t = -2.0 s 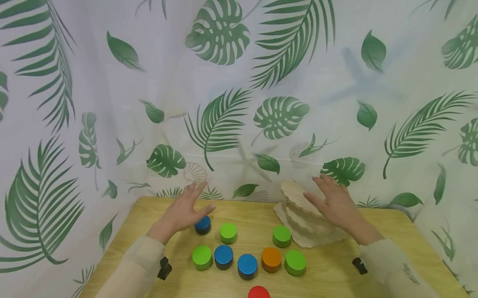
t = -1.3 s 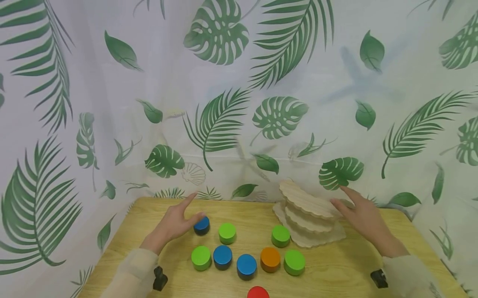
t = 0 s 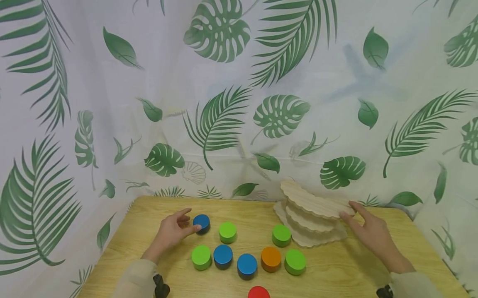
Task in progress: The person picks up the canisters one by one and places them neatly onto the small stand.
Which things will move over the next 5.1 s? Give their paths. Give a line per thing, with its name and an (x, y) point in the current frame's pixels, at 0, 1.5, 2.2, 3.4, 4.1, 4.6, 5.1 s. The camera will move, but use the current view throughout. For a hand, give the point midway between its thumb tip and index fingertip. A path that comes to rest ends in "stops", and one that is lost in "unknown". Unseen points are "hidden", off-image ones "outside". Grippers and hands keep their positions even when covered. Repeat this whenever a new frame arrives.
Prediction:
blue canister: (202, 223) (202, 223) (201, 224) (224, 204) (252, 197) (277, 197) (300, 198)
left hand: (207, 211) (212, 216) (213, 216) (235, 200) (261, 195) (285, 195) (307, 196)

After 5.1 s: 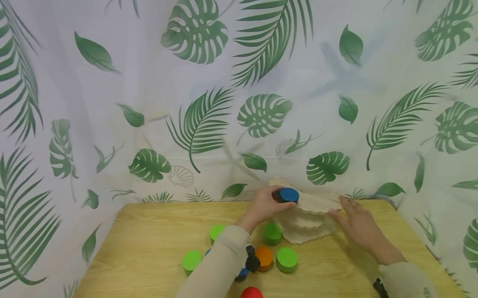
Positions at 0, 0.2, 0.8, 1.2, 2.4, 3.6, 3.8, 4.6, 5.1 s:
blue canister: (288, 195) (295, 194) (314, 195) (323, 196) (328, 197) stops
left hand: (294, 194) (301, 192) (318, 193) (326, 193) (326, 191) (245, 201) (233, 205) (212, 222) (199, 240)

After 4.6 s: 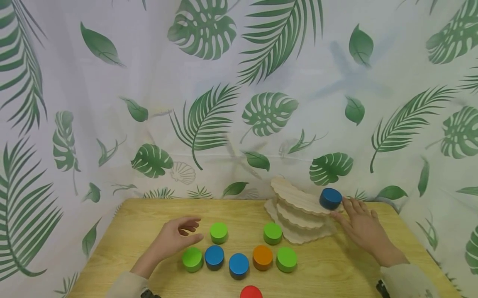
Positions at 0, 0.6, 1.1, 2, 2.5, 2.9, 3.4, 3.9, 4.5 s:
green canister: (193, 259) (193, 259) (193, 259) (193, 258) (193, 258) (193, 258) (195, 246) (211, 230) (236, 217)
left hand: (213, 220) (200, 238) (198, 249) (202, 249) (204, 250) (204, 249) (208, 238) (222, 224) (244, 213)

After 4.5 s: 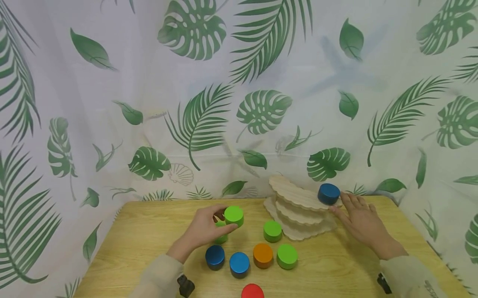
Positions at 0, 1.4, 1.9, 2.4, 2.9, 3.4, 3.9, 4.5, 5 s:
green canister: (234, 216) (276, 199) (288, 197) (298, 195) (303, 192) (308, 192) stops
left hand: (242, 212) (281, 198) (293, 196) (301, 195) (306, 192) (309, 192) (309, 191) (309, 192) (302, 188)

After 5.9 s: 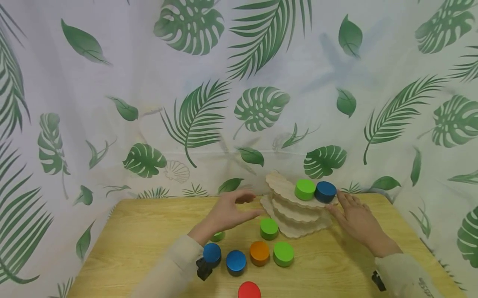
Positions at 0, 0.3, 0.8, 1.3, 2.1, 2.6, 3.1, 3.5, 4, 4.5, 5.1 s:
blue canister: (212, 254) (212, 254) (212, 254) (212, 254) (212, 254) (210, 254) (211, 254) (211, 254) (208, 251) (213, 241) (232, 226)
left hand: (264, 201) (250, 207) (231, 220) (222, 230) (219, 240) (220, 242) (222, 244) (222, 244) (220, 242) (225, 234) (241, 218)

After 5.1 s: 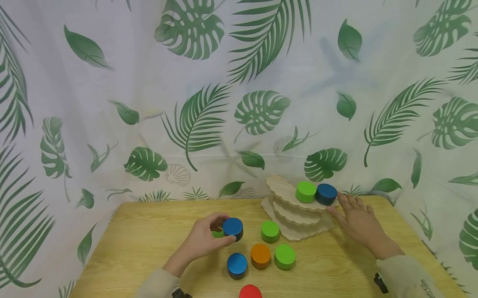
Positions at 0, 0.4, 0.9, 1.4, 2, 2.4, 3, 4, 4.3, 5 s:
blue canister: (233, 228) (245, 218) (259, 205) (269, 197) (278, 192) (283, 191) (285, 189) stops
left hand: (242, 221) (253, 212) (265, 200) (275, 193) (283, 188) (288, 187) (290, 184) (290, 183) (285, 186) (259, 198)

